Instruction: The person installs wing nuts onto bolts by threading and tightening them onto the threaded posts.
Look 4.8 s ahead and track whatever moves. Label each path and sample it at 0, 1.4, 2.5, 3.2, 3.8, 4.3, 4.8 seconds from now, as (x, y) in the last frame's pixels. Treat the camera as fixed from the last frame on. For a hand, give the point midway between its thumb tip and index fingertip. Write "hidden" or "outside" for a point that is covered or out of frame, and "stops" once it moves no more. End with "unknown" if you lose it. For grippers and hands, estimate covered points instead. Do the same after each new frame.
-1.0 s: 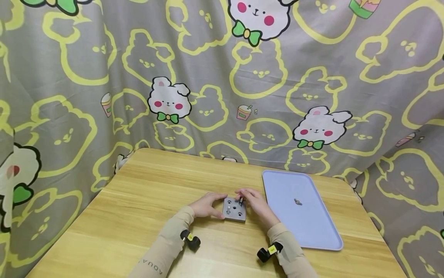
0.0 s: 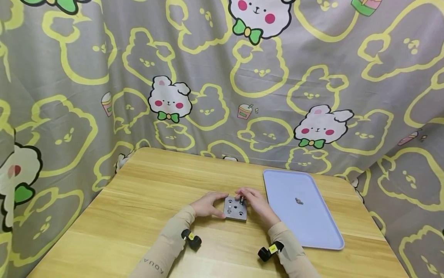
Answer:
right hand: (240, 191) (247, 195) (248, 195) (246, 194) (243, 191) (248, 194) (238, 201)

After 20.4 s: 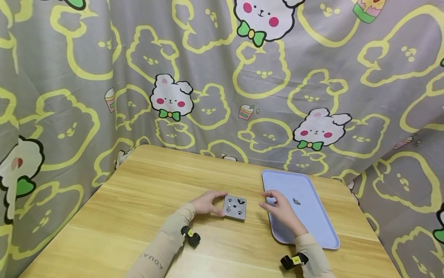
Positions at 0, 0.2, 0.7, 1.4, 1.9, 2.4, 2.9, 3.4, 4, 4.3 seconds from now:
metal wing nut: (297, 202) (297, 202) (297, 202) (297, 202) (296, 202) (295, 202) (288, 183) (261, 180) (254, 185) (254, 186)
left hand: (226, 205) (226, 205) (227, 201) (228, 188) (230, 187) (230, 187) (234, 179) (249, 175) (253, 184) (252, 186)
right hand: (262, 200) (272, 197) (293, 195) (301, 206) (299, 206) (298, 206) (289, 188) (262, 184) (255, 191) (255, 192)

